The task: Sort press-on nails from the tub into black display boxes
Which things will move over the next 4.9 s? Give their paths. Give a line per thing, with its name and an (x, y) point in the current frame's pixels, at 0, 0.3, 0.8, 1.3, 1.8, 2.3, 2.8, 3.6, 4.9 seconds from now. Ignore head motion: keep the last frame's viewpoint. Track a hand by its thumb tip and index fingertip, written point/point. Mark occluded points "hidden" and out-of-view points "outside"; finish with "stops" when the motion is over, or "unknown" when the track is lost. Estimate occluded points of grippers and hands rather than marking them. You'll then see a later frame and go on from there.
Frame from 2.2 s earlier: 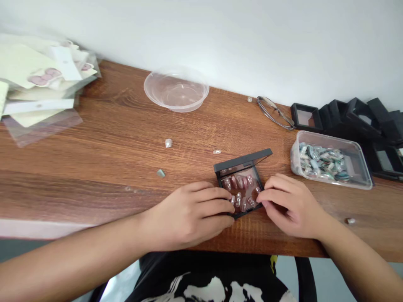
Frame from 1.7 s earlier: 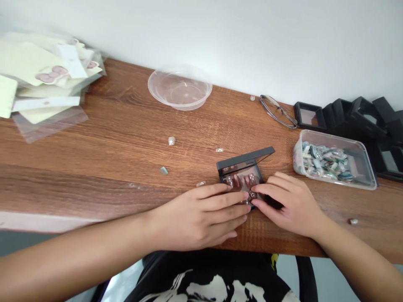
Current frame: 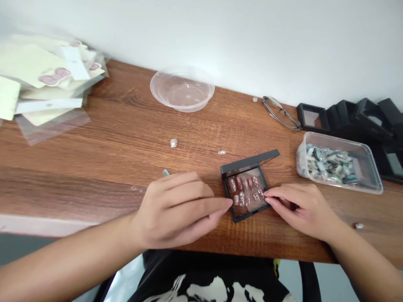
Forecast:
black display box with pink nails: (246, 190) (246, 190) (246, 190) (249, 194) (251, 197) (251, 195) (258, 197) (246, 195) (244, 194)
left hand: (222, 204)/(229, 203) (213, 190)/(221, 193) (214, 184)/(221, 185) (223, 184)/(229, 172) (222, 186)/(234, 180) (218, 190)/(236, 183) (223, 200)/(246, 202) (233, 224)/(245, 205) (239, 192)/(241, 186)
right hand: (270, 199)/(264, 198) (274, 203)/(267, 202) (273, 204)/(264, 202) (280, 198)/(272, 195) (269, 210)/(264, 201) (285, 199)/(284, 194) (285, 199)/(289, 182) (266, 214)/(262, 211) (270, 214)/(270, 184)

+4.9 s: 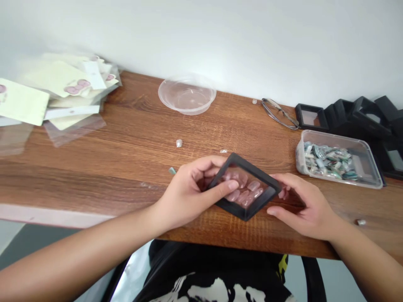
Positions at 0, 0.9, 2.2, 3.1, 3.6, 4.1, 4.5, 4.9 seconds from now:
black display box with pink nails: (243, 186) (159, 146) (62, 165) (60, 156) stops
empty black display box: (392, 160) (392, 160) (392, 160) (392, 160) (392, 160) (392, 160) (392, 160) (369, 176)
left hand: (239, 185)/(240, 179) (201, 155)/(205, 150) (74, 161)/(106, 143) (130, 149)/(126, 132) (129, 149)/(124, 131) (124, 146)/(113, 128) (124, 147)/(114, 129) (121, 148)/(110, 130)
right hand: (269, 208)/(268, 178) (276, 195)/(273, 168) (272, 197)/(270, 192) (270, 187)/(271, 173) unknown

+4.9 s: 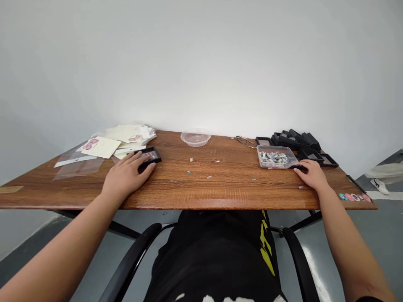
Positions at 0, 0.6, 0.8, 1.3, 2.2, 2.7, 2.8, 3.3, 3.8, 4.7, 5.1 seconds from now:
empty black display box: (301, 164) (306, 161) (312, 160) (259, 164) (233, 181) (226, 168) (231, 168) (236, 177) (232, 181) (235, 170) (235, 169)
left hand: (155, 165)/(151, 156) (156, 166)/(151, 156) (155, 161)/(146, 148) (233, 195)/(225, 150) (241, 210)/(235, 166) (223, 171)/(231, 173) (233, 184)/(231, 174) (237, 187)/(233, 187) (232, 182)/(227, 186) (234, 177)/(235, 177) (230, 173)/(233, 173)
right hand: (296, 165)/(298, 159) (306, 167)/(308, 162) (318, 160)/(318, 157) (265, 181)/(267, 183) (250, 179)/(238, 194) (223, 189)/(225, 188) (228, 185)/(231, 184) (239, 174)/(239, 178) (229, 186)/(236, 186) (234, 170)/(236, 177) (237, 166)/(239, 175)

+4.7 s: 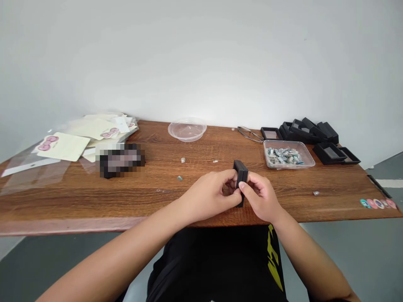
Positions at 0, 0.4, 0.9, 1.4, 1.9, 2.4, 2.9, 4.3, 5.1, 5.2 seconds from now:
empty black display box: (240, 181) (240, 180) (232, 178) (229, 171) (233, 165) (244, 161) (237, 169) (234, 176) stops
left hand: (239, 192)/(239, 191) (233, 186)/(237, 185) (231, 179)/(233, 182) (220, 165)/(219, 173) (219, 167)/(216, 167) (226, 168)/(218, 167) (225, 168)/(219, 179) (223, 185)/(229, 174) (219, 185)/(233, 177) (221, 183)/(232, 177)
right hand: (239, 183)/(241, 193) (242, 177)/(245, 188) (229, 173)/(237, 181) (236, 159)/(242, 172) (246, 153)/(249, 167) (265, 139)/(267, 153) (256, 144)/(258, 160) (276, 139)/(277, 141) (284, 130)/(282, 135) (284, 129)/(281, 135)

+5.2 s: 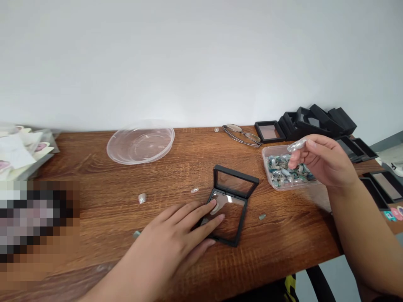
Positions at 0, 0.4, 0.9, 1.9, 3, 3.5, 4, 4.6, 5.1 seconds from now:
empty black display box: (228, 210) (221, 209) (218, 203) stops
gray-blue press-on nail: (296, 147) (286, 181) (220, 224) (218, 226) (215, 223) (204, 221) (215, 231) (222, 231) (216, 227)
shiny silver press-on nail: (299, 144) (289, 179) (221, 223) (220, 227) (234, 210) (226, 213) (226, 211) (222, 221) (222, 221)
left hand: (210, 236)/(225, 217) (222, 245)/(220, 216) (218, 235)/(219, 220) (214, 229)/(216, 234) (209, 233)/(208, 236) (202, 230)/(194, 238) (210, 240)/(200, 252) (217, 243)/(212, 250) (221, 241)/(219, 245)
right hand: (305, 144)/(298, 151) (298, 177)/(285, 190) (229, 227)/(222, 245) (230, 226)/(213, 230) (241, 211)/(236, 216) (231, 217)/(231, 222) (228, 215)/(232, 220) (220, 232)/(219, 219) (220, 230)/(217, 229)

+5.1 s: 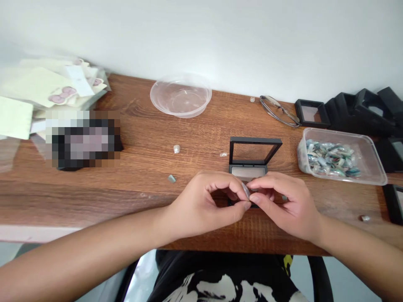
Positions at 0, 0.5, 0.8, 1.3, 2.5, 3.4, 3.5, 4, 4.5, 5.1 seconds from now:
gray-blue press-on nail: (246, 191) (248, 200) (250, 207) (252, 218) (253, 207) (249, 194) (244, 190) (238, 180) stops
left hand: (250, 204)/(247, 207) (254, 214)/(253, 214) (253, 242)/(255, 240) (253, 248)/(255, 246) (254, 230)/(245, 226) (250, 206)/(237, 194) (253, 213)/(242, 186) (240, 198)/(240, 176) (236, 186)/(243, 168) (238, 186)/(244, 175)
right hand: (251, 195)/(247, 193) (248, 201)/(247, 198) (247, 228)/(248, 212) (251, 246)/(247, 212) (251, 215)/(248, 198) (252, 189)/(255, 195) (245, 187)/(253, 195) (240, 172)/(242, 178) (263, 190)/(257, 183) (255, 184)/(267, 188)

